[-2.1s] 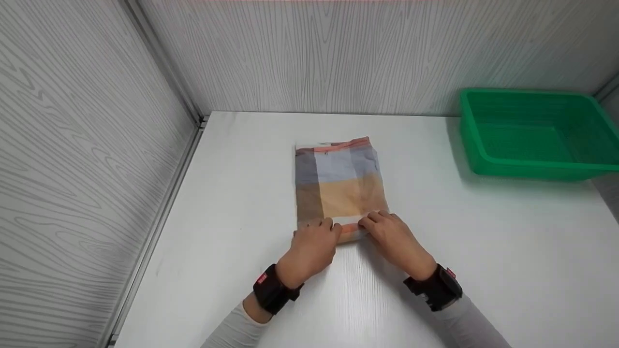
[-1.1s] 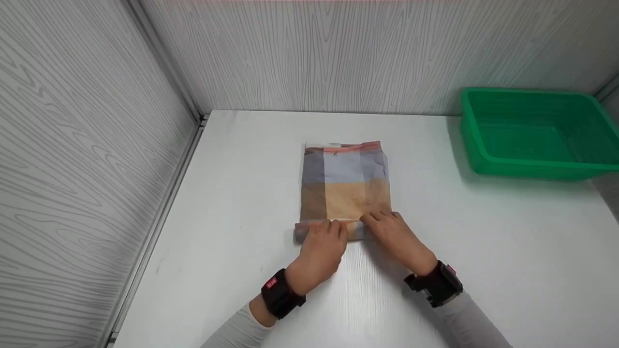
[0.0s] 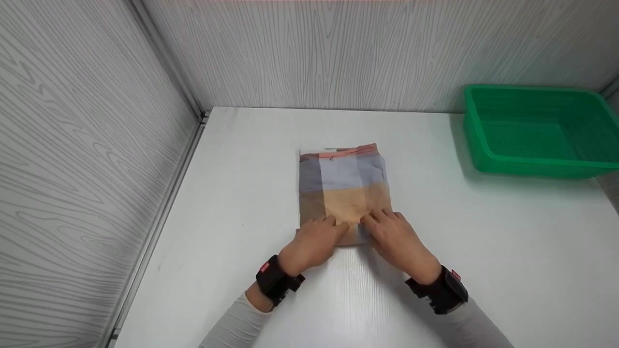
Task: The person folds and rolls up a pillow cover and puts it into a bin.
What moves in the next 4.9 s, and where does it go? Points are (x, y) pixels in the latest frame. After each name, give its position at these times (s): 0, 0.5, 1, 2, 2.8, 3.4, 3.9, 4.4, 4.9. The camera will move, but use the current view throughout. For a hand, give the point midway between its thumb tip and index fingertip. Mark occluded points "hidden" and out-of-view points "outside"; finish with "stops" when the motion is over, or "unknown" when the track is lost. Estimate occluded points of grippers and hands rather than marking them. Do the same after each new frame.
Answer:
left hand: (335, 230) (333, 227) (333, 235) (327, 225) (326, 223) (316, 233) (310, 225) (318, 215) (316, 210)
right hand: (363, 223) (366, 217) (365, 215) (369, 218) (370, 214) (370, 210) (366, 209) (369, 208) (369, 213)

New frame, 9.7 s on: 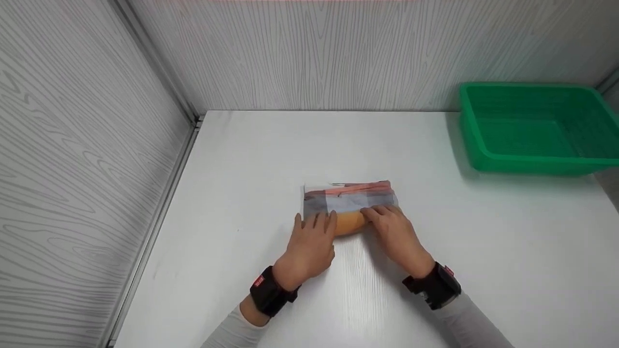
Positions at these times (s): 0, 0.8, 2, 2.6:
left hand: (328, 225) (319, 225) (323, 227) (338, 237)

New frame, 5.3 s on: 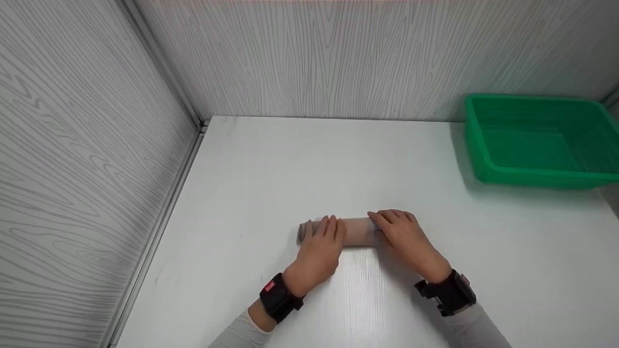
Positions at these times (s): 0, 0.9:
left hand: (335, 231) (319, 227)

